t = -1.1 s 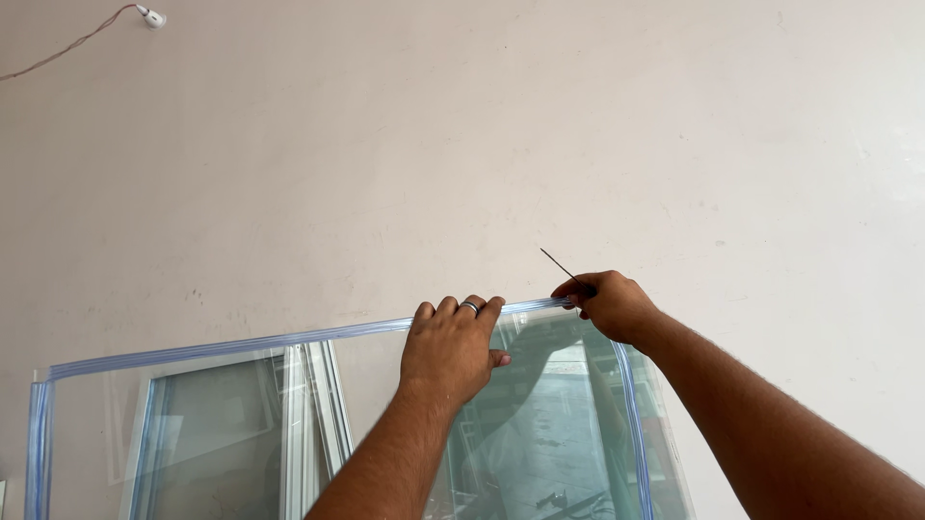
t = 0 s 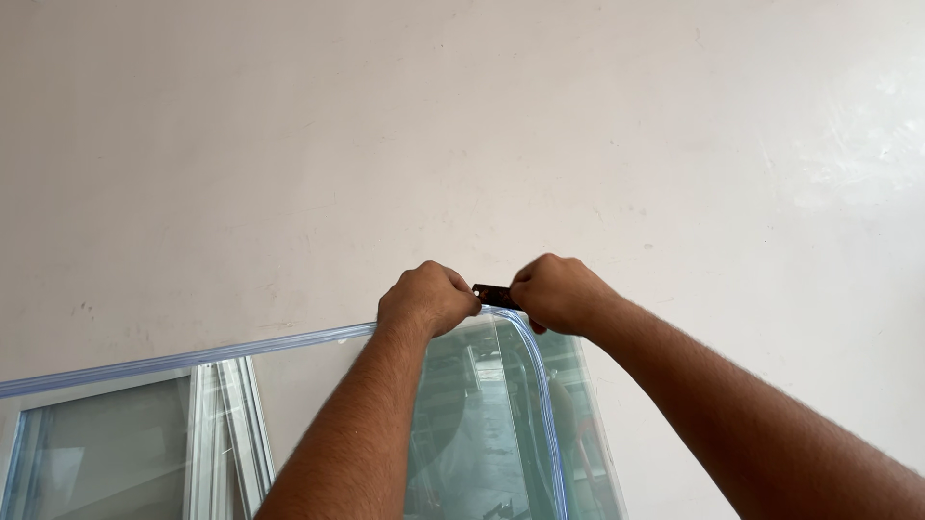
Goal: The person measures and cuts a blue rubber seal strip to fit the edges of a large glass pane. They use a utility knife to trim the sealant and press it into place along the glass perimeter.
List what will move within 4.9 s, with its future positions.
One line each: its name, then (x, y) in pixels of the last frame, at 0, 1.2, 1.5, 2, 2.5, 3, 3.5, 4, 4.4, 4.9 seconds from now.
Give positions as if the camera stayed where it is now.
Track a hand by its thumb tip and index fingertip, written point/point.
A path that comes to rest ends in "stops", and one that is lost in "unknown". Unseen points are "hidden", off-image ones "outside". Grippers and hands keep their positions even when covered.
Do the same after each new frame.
dark utility knife blade: (500, 298) (477, 294) (489, 296) (495, 294) (479, 292) (489, 294) (509, 260) (502, 261) (496, 296) (493, 303)
left hand: (475, 315)/(467, 305) (484, 311)/(468, 307) (482, 310)/(470, 306) (488, 309)/(471, 306) (489, 305)/(467, 303) (492, 308)/(470, 306) (477, 313)/(470, 308) (475, 311)/(469, 307) (483, 309)/(470, 306) (485, 307)/(470, 306)
right hand: (520, 293)/(520, 311) (505, 300)/(518, 312) (517, 301)/(531, 311) (521, 298)/(536, 309) (493, 302)/(508, 310) (501, 297)/(520, 316) (514, 286)/(519, 304) (519, 283)/(523, 284) (519, 328)/(521, 316) (513, 327)/(512, 323)

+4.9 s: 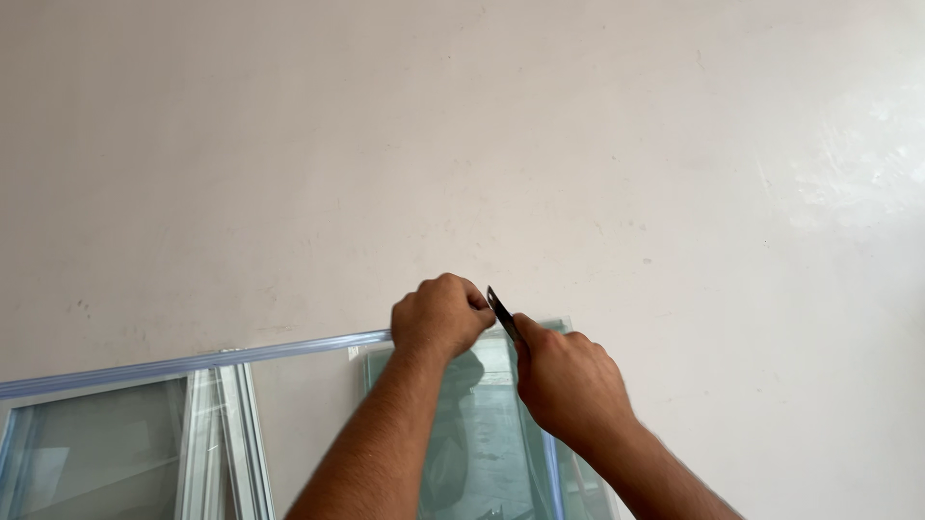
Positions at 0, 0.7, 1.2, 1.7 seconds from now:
dark utility knife blade: (504, 316) (500, 298) (509, 305) (506, 308)
right hand: (524, 342)/(522, 337) (516, 313)/(508, 318) (533, 311)/(530, 326) (526, 312)/(532, 331)

